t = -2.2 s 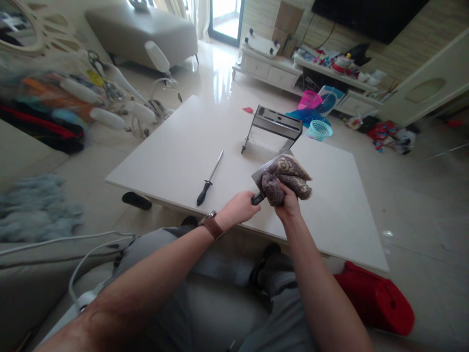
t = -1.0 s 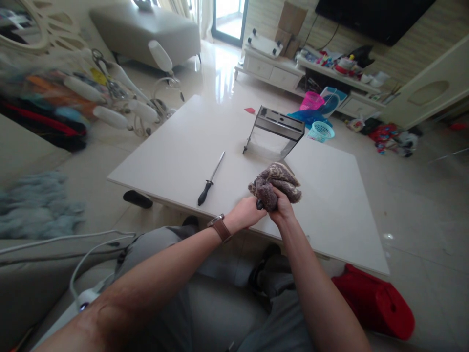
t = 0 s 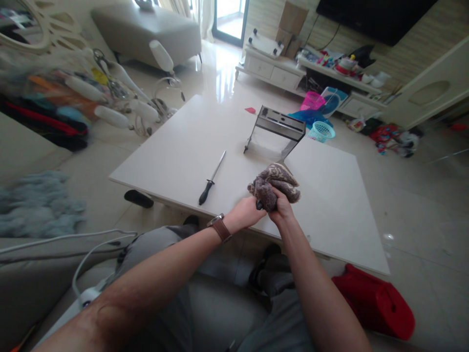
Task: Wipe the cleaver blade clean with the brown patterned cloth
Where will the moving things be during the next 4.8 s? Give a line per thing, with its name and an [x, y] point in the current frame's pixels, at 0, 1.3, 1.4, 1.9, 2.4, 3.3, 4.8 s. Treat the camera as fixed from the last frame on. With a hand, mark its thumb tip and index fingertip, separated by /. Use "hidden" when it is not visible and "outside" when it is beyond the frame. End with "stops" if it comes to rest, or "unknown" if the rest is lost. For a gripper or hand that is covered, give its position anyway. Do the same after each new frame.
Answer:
steel cleaver with black handle: [273, 181] [273, 180] [273, 180] [274, 180] [273, 180] [276, 177] [278, 171]

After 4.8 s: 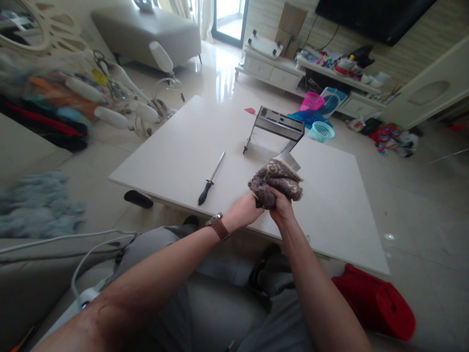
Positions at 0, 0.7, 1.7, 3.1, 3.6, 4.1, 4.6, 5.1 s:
steel cleaver with black handle: [278, 171] [281, 166] [271, 184] [262, 190] [262, 192] stops
brown patterned cloth: [276, 183] [279, 180] [303, 179] [297, 183] [294, 185] stops
left hand: [263, 207]/[264, 205] [263, 203]/[262, 205] [254, 207]/[252, 209] [233, 202]/[234, 202] [235, 205]/[236, 204] stops
right hand: [265, 185]/[270, 182] [272, 182]/[276, 179] [291, 178]/[292, 177] [289, 184]/[293, 179] [287, 185]/[291, 182] stops

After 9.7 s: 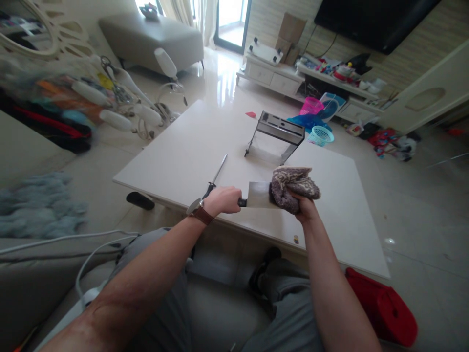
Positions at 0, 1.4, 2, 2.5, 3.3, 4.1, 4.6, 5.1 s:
steel cleaver with black handle: [261, 195] [278, 161] [268, 182] [267, 185] [251, 148] [287, 170] [280, 164] [286, 161]
brown patterned cloth: [293, 187] [277, 181] [287, 182] [292, 183] [301, 175] [300, 183] [303, 182] [286, 183]
left hand: [235, 206]/[236, 205] [261, 200]/[261, 201] [262, 208]/[259, 211] [256, 207]/[254, 206] [250, 174]/[240, 181] [271, 201]/[257, 203] [272, 196]/[257, 200] [268, 202]/[260, 205]
right hand: [286, 190]/[289, 186] [275, 184]/[274, 181] [280, 184]/[281, 182] [284, 183]/[284, 181] [323, 182]/[303, 174] [311, 179]/[289, 171] [307, 185]/[293, 176] [279, 185]/[282, 182]

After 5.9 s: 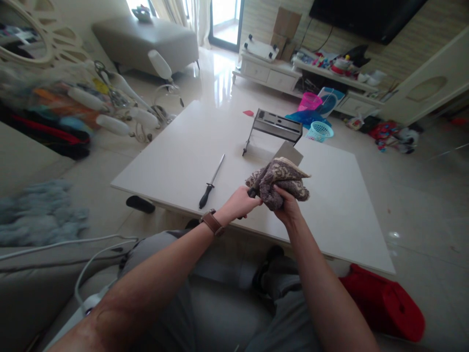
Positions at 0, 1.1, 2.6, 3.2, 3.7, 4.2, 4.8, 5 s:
steel cleaver with black handle: [279, 162] [277, 158] [277, 160] [275, 161] [267, 179] [269, 192] [257, 205] [262, 203]
brown patterned cloth: [278, 182] [278, 182] [282, 183] [277, 181] [292, 178] [307, 181] [292, 187] [303, 181]
left hand: [262, 202]/[255, 205] [260, 197]/[259, 200] [258, 202]/[254, 201] [260, 201]/[257, 202] [255, 204]/[250, 201] [251, 209]/[244, 205] [238, 215]/[232, 208] [241, 213]/[233, 207]
right hand: [272, 186]/[273, 182] [269, 184]/[272, 180] [269, 188]/[277, 181] [266, 185]/[271, 180] [284, 180]/[285, 176] [297, 179]/[298, 177] [283, 193]/[287, 185] [296, 182]/[297, 177]

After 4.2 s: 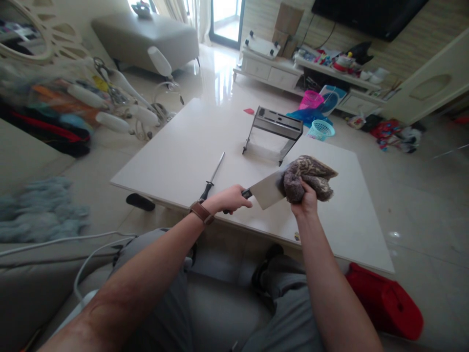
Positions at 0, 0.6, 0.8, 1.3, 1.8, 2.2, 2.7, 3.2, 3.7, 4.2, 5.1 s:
steel cleaver with black handle: [268, 190] [257, 203] [261, 201] [257, 204] [261, 199] [265, 169] [271, 149] [270, 156] [266, 170] [267, 173] [283, 158]
brown patterned cloth: [307, 179] [292, 185] [303, 179] [290, 185] [305, 178] [313, 179] [312, 173] [292, 173] [297, 177] [286, 177] [277, 178]
left hand: [250, 207]/[243, 203] [237, 213]/[231, 206] [240, 211]/[233, 205] [237, 212]/[231, 206] [240, 205]/[232, 203] [246, 184]/[239, 190] [253, 175]/[248, 180] [261, 186]/[257, 184] [271, 203]/[264, 201] [262, 204]/[261, 204] [265, 205]/[265, 204]
right hand: [297, 177]/[298, 175] [283, 191]/[287, 183] [296, 180]/[297, 176] [281, 191]/[286, 185] [299, 177]/[300, 174] [313, 174]/[310, 172] [326, 176]/[311, 171] [285, 175]/[282, 172] [285, 181]/[287, 176] [277, 180]/[277, 177] [270, 184]/[273, 179]

